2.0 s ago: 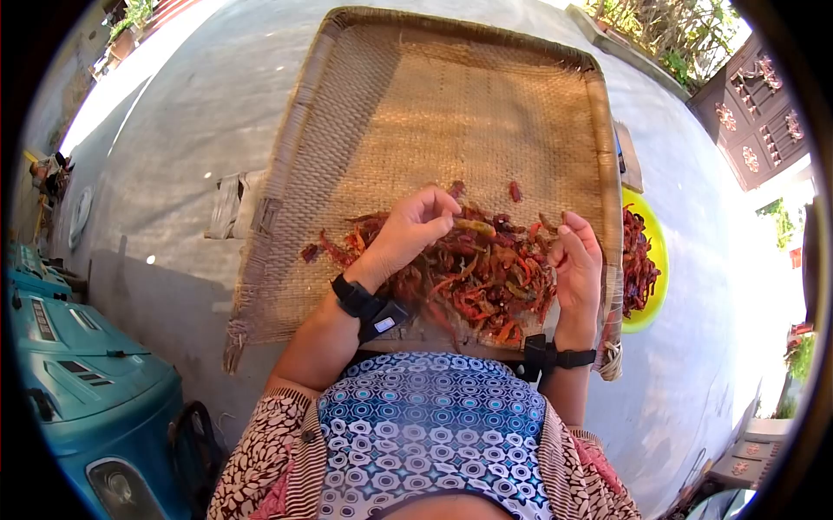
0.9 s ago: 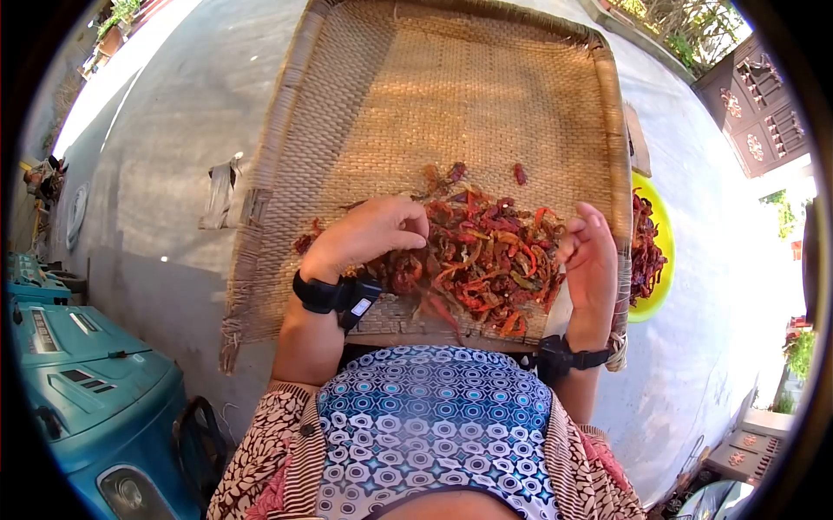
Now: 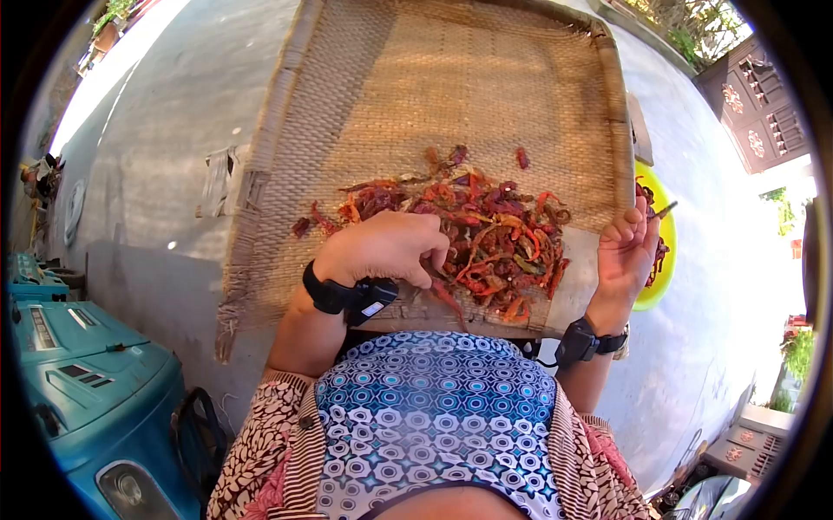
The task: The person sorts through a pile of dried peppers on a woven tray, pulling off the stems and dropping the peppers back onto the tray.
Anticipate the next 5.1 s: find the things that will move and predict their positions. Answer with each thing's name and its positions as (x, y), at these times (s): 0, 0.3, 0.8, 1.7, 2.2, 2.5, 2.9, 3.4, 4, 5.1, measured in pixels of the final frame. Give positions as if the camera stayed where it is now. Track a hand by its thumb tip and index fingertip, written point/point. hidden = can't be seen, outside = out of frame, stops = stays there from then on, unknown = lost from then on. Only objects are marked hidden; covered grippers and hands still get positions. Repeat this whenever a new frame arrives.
long red dried pepper: (445, 295) (469, 265) (502, 228) hidden hidden hidden hidden hidden hidden hidden
thin orange dried pepper: hidden hidden hidden (499, 222) (673, 244) hidden hidden hidden hidden hidden
orange-brown dried pepper: hidden hidden hidden hidden hidden (483, 246) (560, 205) hidden hidden hidden
left hand: (426, 284)/(433, 265) (452, 256)/(443, 254) (483, 214)/(477, 215) (471, 223)/(469, 220) (444, 250)/(440, 239) (472, 252)/(470, 244) (459, 244)/(461, 231) (448, 248)/(450, 241) (484, 251)/(494, 222) (480, 235)/(476, 228)
right hand: (652, 215)/(639, 199) (527, 235)/(512, 236) (509, 258)/(503, 267) (517, 235)/(504, 247) (635, 216)/(614, 199) (486, 251)/(489, 252) (579, 211)/(560, 218) (524, 232)/(515, 228) (559, 216)/(541, 236) (531, 243)/(535, 234)

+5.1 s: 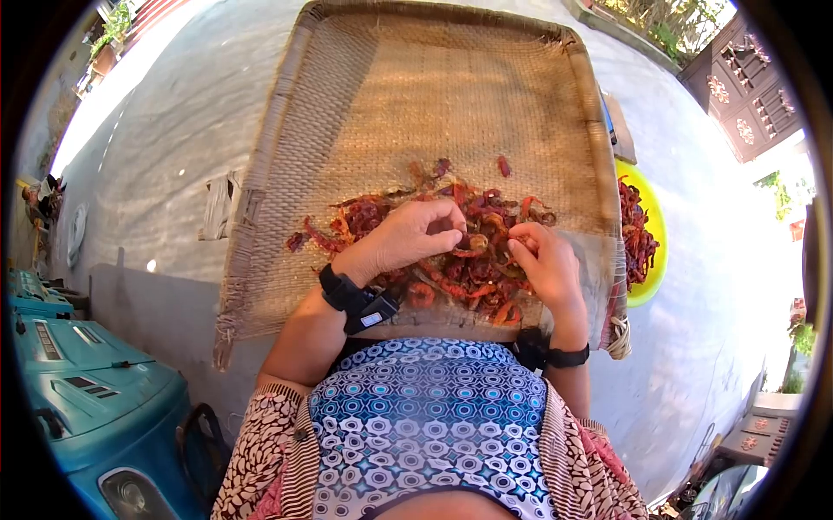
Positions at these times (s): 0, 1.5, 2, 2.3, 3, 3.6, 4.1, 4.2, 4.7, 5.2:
red dried pepper: hidden (448, 286) (446, 285) (524, 224) hidden hidden hidden hidden hidden hidden
thin dark red dried pepper: hidden hidden hidden hidden hidden hidden (444, 241) (449, 247) (552, 183) hidden
left hand: (461, 238)/(458, 233) (454, 217)/(456, 213) (459, 224)/(466, 216) (458, 220)/(462, 216) (445, 205)/(448, 203) (311, 237)/(316, 222) (427, 241)/(424, 235) (436, 242)/(434, 237) (367, 213)/(373, 198) (369, 208)/(367, 197)
right hand: (513, 244)/(517, 236) (483, 255)/(481, 256) (462, 286)/(467, 285) (547, 230)/(539, 231) (500, 244)/(494, 261) (580, 212)/(558, 206) (462, 253)/(462, 241) (456, 258)/(456, 252) (569, 207)/(550, 209) (581, 211)/(564, 200)

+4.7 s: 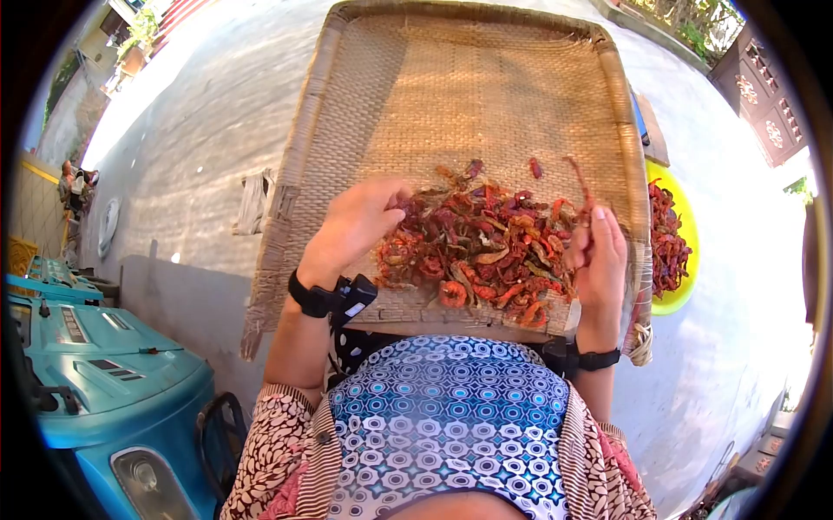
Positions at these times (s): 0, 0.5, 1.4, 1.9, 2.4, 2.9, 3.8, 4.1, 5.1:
left hand: (399, 213)/(405, 198) (401, 208)/(400, 197) (456, 237)/(449, 231) (498, 239)/(488, 235) (393, 219)/(388, 204) (454, 220)/(445, 208) (468, 238)/(470, 242) (470, 240)/(471, 245) (474, 231)/(470, 238)
right hand: (598, 210)/(580, 212) (611, 215)/(594, 204) (590, 216)/(564, 228) (499, 267)/(494, 273) (670, 218)/(653, 202) (513, 225)/(505, 220) (639, 212)/(624, 205) (520, 228)/(515, 224) (504, 235)/(505, 242)

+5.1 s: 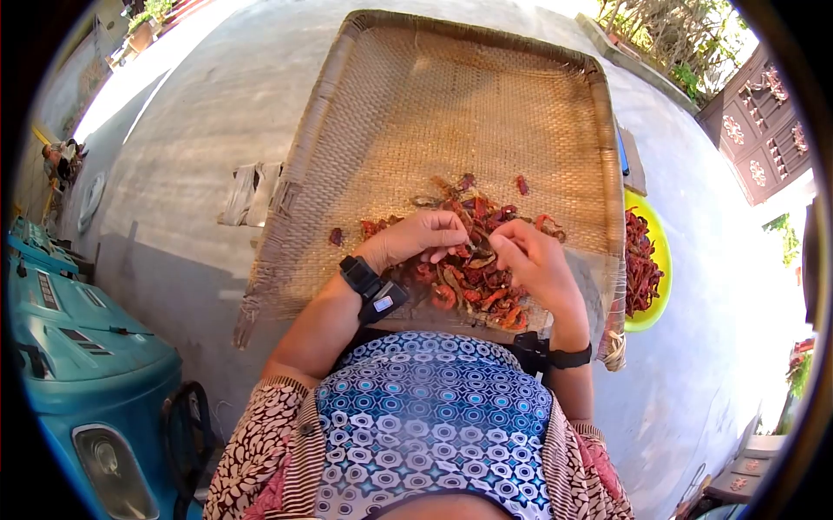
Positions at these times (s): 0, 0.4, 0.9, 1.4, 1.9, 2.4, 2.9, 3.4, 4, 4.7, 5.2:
small orange-red dried pepper: hidden hidden hidden hidden hidden hidden hidden hidden hidden (475, 235) (611, 209)
left hand: (466, 236)/(460, 243) (461, 231)/(461, 235) (452, 219)/(451, 213) (466, 250)/(471, 238) (454, 213)/(454, 205) (444, 203)/(441, 196) (474, 261)/(484, 243) (463, 224)/(465, 218) (466, 228)/(470, 221) (469, 231)/(471, 225) (454, 220)/(454, 215)
right hand: (496, 240)/(494, 247) (493, 237)/(491, 255) (572, 226)/(559, 194) (423, 454)/(393, 387) (472, 195)/(477, 184) (536, 209)/(524, 207) (534, 230)/(536, 225) (530, 231)/(532, 226) (529, 230)/(523, 227) (482, 243)/(484, 237) (618, 222)/(613, 217)

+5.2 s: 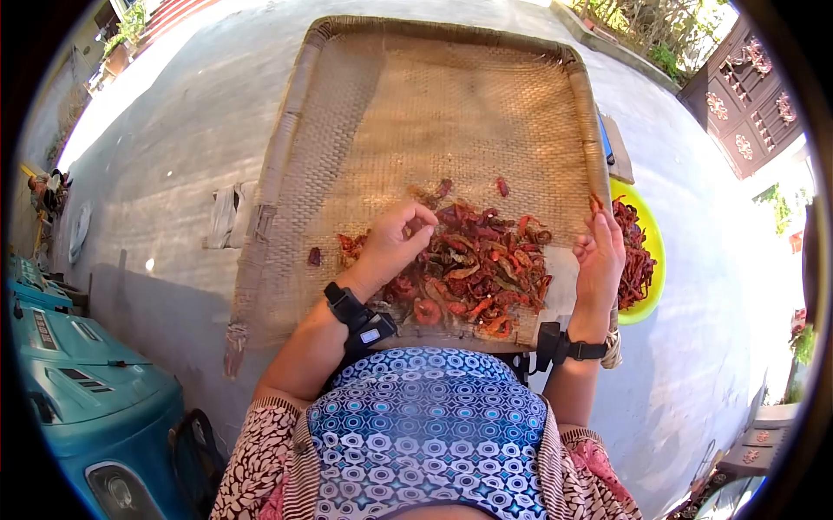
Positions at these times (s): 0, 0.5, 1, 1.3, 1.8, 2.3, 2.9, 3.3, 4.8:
olive-brown dried pepper: hidden hidden (463, 250) (498, 228) (542, 261) (581, 292) (581, 292) (578, 284) hidden
left hand: (432, 230)/(430, 225) (431, 245)/(436, 240) (445, 258)/(443, 246) (447, 255)/(445, 245) (428, 306)/(426, 292) (441, 276)/(435, 273) (456, 290)/(458, 277) (451, 309)/(455, 298) (449, 231)/(451, 222)
right hand: (603, 217)/(599, 212) (474, 269)/(474, 250) (475, 249)/(475, 252) (513, 232)/(509, 235) (582, 221)/(570, 215) (468, 279)/(465, 263) (626, 237)/(625, 238) (572, 285)/(578, 276) (560, 253)/(561, 245)

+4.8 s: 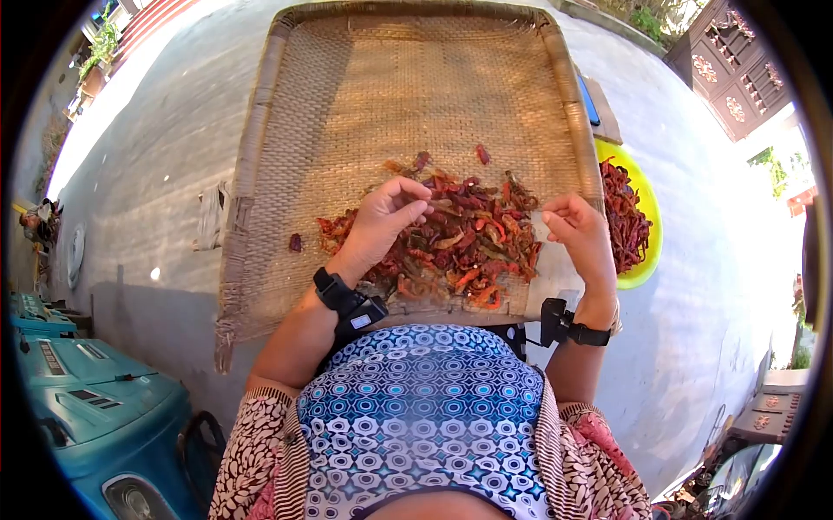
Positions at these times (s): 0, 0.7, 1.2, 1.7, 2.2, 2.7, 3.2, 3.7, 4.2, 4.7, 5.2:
pile of dried peppers: (456, 239) (456, 239) (456, 239) (456, 239) (456, 239) (439, 202) stops
stubby dark red dried pepper: hidden hidden hidden hidden hidden hidden hidden (444, 214) (560, 162) hidden hidden
left hand: (425, 203)/(426, 194) (445, 236)/(450, 224) (451, 236)/(448, 226) (429, 228)/(427, 226) (405, 322)/(391, 325) (423, 259)/(430, 234) (438, 221)/(441, 208) (438, 214)/(439, 213) (381, 205)/(380, 190) (430, 210)/(432, 206) (440, 228)/(444, 221)
right hand: (545, 217)/(546, 208) (499, 268)/(497, 253) (461, 244)/(468, 224) (522, 209)/(529, 202) (506, 310)/(510, 307) (459, 245)/(452, 220) (501, 207)/(506, 188) (454, 222)/(455, 215) (566, 175)/(554, 173) (509, 214)/(516, 203) (502, 219)/(506, 200)

